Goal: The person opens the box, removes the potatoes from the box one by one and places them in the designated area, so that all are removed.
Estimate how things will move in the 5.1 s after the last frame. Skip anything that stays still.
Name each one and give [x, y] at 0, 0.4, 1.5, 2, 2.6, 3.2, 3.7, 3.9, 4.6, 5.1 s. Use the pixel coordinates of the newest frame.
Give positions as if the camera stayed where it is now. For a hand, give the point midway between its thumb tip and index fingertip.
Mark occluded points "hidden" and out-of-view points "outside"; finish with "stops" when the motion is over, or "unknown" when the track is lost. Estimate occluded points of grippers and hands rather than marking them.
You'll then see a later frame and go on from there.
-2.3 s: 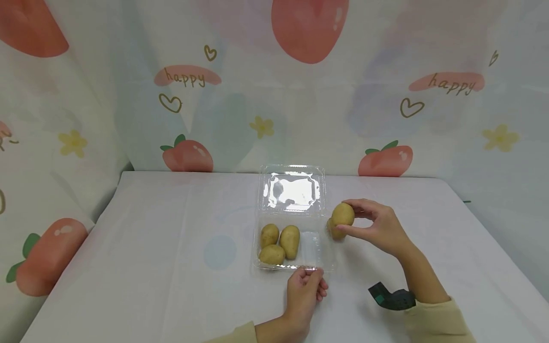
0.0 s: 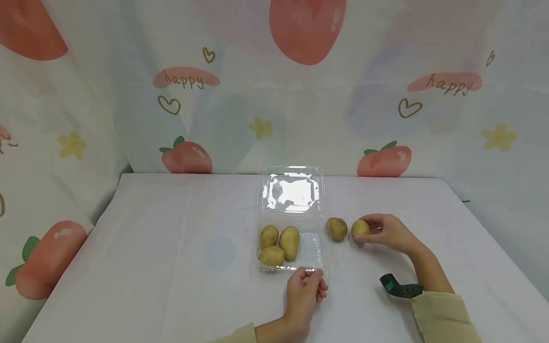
right hand: [366, 231] [364, 232] [363, 228] [364, 227] [363, 227] [363, 227] [363, 227] [365, 226] [367, 216] [351, 218]

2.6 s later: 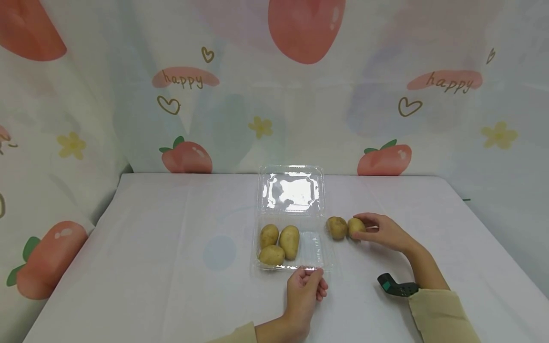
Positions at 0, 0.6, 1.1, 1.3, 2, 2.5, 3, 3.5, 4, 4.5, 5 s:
right hand: [363, 226] [363, 226] [363, 226] [365, 225] [367, 215] [351, 217] [333, 224] [317, 231] [311, 234] [306, 236] [301, 240]

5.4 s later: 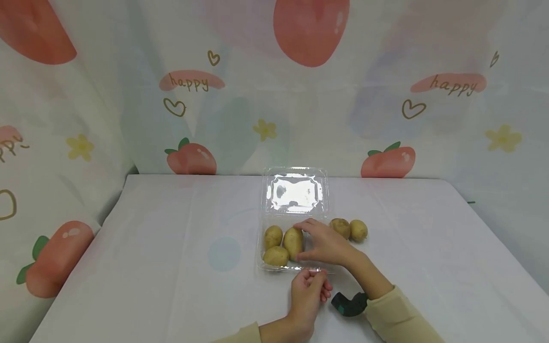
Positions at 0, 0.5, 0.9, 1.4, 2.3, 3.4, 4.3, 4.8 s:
long tapered potato: [293, 243] [294, 244] [294, 243] [294, 243] [295, 243] [303, 233] [323, 226] [339, 222]
right hand: [304, 242] [303, 244] [302, 245] [302, 246] [303, 245] [311, 236] [331, 229] [347, 224]

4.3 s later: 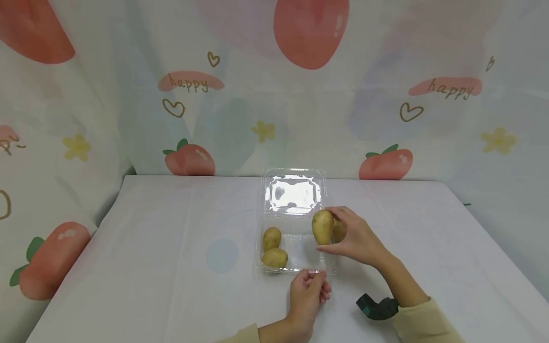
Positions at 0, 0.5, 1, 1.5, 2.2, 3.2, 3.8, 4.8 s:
long tapered potato: [323, 228] [338, 223] [354, 221] [367, 221] [378, 225] [377, 230] stops
right hand: [330, 230] [346, 226] [360, 224] [374, 224] [384, 229] stops

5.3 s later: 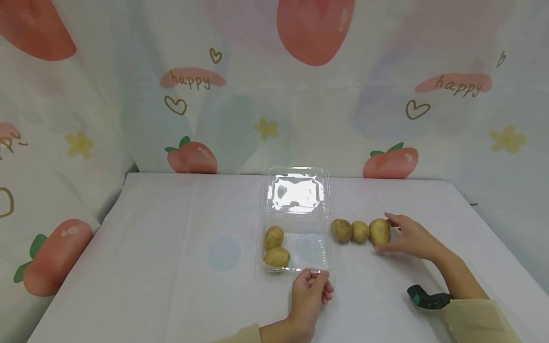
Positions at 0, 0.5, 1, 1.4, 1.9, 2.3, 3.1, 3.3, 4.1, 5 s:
right hand: [389, 230] [371, 217] [339, 223] [321, 234] [304, 239] [295, 249] [288, 255] stops

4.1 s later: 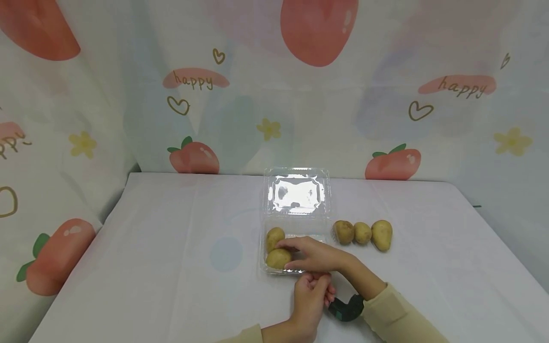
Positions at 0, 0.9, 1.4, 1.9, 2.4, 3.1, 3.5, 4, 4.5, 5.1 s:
plump oval potato: [279, 259] [280, 258] [283, 253] [284, 254] [290, 258] [292, 257] [293, 257] [299, 250] [309, 243] [321, 237]
right hand: [290, 257] [291, 258] [293, 251] [298, 244] [294, 244] [297, 258] [298, 257] [303, 251] [313, 244] [325, 238]

